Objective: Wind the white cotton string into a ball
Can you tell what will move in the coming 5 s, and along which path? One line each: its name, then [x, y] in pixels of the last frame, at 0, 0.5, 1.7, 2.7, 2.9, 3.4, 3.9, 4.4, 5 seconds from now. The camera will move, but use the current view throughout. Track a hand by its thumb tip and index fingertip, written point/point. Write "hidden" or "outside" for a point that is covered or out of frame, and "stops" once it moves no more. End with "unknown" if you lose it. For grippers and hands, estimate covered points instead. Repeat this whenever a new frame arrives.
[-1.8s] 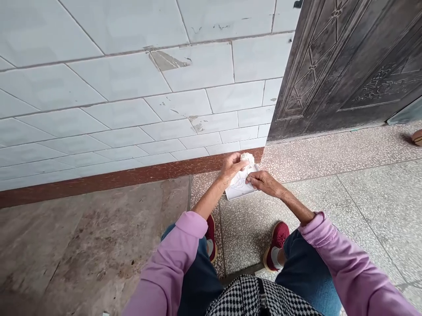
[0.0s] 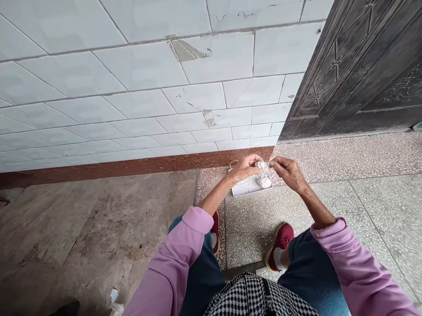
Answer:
white cotton string ball: [262, 168] [256, 156] [265, 172] [184, 129] [213, 134] [241, 143] [254, 164] [259, 168] [208, 159]
left hand: [263, 172]/[263, 164] [257, 158]/[249, 153] [265, 176]/[265, 165] [188, 131]/[182, 131] [213, 138]/[208, 134] [240, 149]/[235, 138] [252, 164]/[259, 166] [248, 174]/[260, 173] [210, 165]/[213, 160]
right hand: [269, 161]/[274, 170] [254, 172]/[258, 180] [266, 160]/[278, 168] [304, 159]/[309, 165] [286, 157]/[286, 159] [256, 155]/[261, 156] [270, 163]/[276, 168] [263, 162]/[257, 158] [304, 166]/[303, 171]

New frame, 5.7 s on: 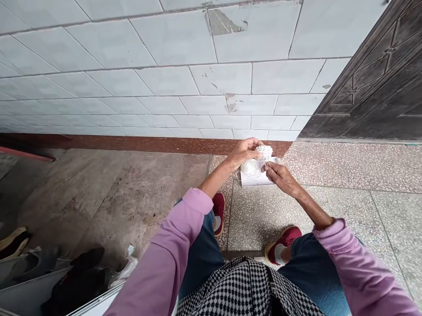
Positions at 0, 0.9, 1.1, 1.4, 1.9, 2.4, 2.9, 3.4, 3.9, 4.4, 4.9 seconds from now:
white cotton string ball: [264, 153] [284, 163] [283, 154] [279, 155] [273, 152] [282, 162] [275, 166] [244, 124] [215, 113] [273, 148] [280, 164]
left hand: [263, 157]/[262, 149] [280, 169]/[283, 154] [281, 160]/[280, 148] [280, 161]/[281, 151] [276, 153]/[273, 150] [282, 165]/[278, 158] [277, 171]/[278, 162] [242, 127]/[243, 122] [213, 113]/[214, 108] [274, 150]/[271, 143] [279, 169]/[279, 159]
right hand: [262, 167]/[263, 175] [290, 152]/[291, 162] [282, 159]/[283, 167] [278, 161]/[277, 164] [273, 167]/[273, 173] [288, 154]/[291, 165] [283, 159]/[287, 167] [286, 158]/[280, 168] [308, 160]/[310, 166] [274, 154]/[270, 155] [291, 150]/[291, 161]

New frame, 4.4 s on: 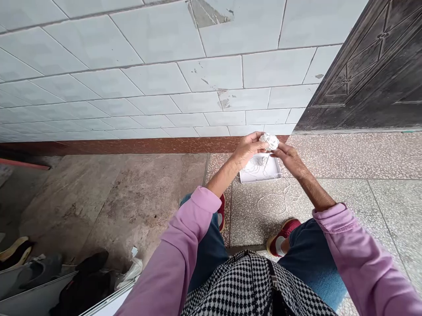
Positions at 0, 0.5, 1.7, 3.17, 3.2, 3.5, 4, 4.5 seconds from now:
white cotton string ball: [269, 142] [276, 158] [263, 142] [266, 148] [266, 149] [276, 158] [270, 147] [277, 159]
left hand: [270, 144]/[267, 137] [276, 163]/[275, 153] [267, 150]/[264, 141] [271, 154]/[266, 144] [270, 154]/[265, 145] [276, 163]/[276, 153] [272, 151]/[265, 142] [276, 164]/[275, 153]
right hand: [270, 148]/[266, 150] [286, 143]/[287, 154] [264, 162]/[267, 170] [264, 164]/[267, 171] [264, 165]/[267, 172] [281, 145]/[287, 157] [268, 156]/[272, 166] [283, 145]/[287, 156]

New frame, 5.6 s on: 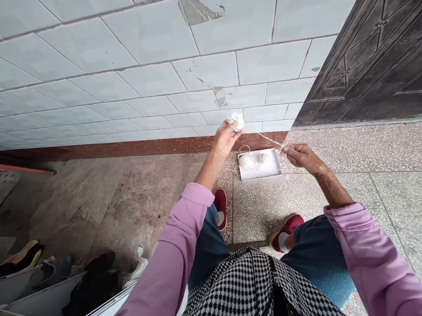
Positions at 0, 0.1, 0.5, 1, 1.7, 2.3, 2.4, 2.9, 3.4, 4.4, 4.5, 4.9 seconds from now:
white cotton string ball: [236, 122] [223, 117] [176, 123] [236, 131] [278, 158] [272, 155] [278, 156] [267, 151] [266, 148] [278, 159] [275, 151] [268, 158]
left hand: [238, 123]/[235, 118] [225, 116]/[221, 113] [176, 116]/[174, 118] [238, 132]/[234, 127] [277, 164]/[276, 153] [273, 163]/[271, 150] [276, 164]/[276, 151] [270, 158]/[265, 146] [270, 153]/[262, 143] [276, 164]/[276, 152] [275, 158]/[270, 147] [271, 166]/[267, 154]
right hand: [282, 149]/[281, 157] [290, 146]/[290, 154] [343, 152]/[351, 162] unknown

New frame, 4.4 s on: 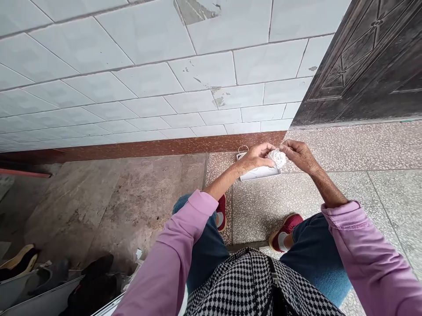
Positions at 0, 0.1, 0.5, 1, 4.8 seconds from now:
white cotton string ball: [277, 159] [273, 151] [267, 158] [266, 145] [232, 146]
left hand: [275, 164]/[274, 152] [273, 158]/[268, 147] [269, 166]/[265, 154] [270, 152]/[261, 142] [237, 142]/[230, 144]
right hand: [277, 146]/[285, 155] [273, 151]/[280, 160] [266, 153]/[279, 159] [266, 154]/[265, 149] [361, 143]/[359, 148]

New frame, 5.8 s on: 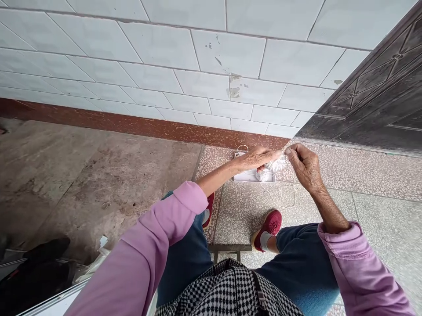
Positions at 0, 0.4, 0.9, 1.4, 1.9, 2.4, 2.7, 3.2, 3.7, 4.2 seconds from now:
white cotton string ball: [277, 163] [275, 154] [266, 154] [272, 146] [276, 158] [265, 150] [273, 161] [266, 144] [268, 165] [255, 143]
left hand: [288, 155]/[268, 163] [280, 157]/[274, 152] [270, 159]/[271, 152] [272, 147]/[267, 138] [273, 163]/[276, 151] [267, 157]/[269, 148] [270, 164]/[276, 159] [269, 151]/[269, 139] [264, 162]/[272, 159] [246, 141]/[267, 136]
right hand: [285, 148]/[289, 159] [272, 157]/[276, 166] [274, 153]/[276, 163] [266, 155]/[268, 165] [285, 146]/[286, 157] [270, 155]/[273, 165] [280, 150]/[282, 160] [262, 161]/[267, 171] [277, 156]/[279, 166] [287, 155]/[284, 164]

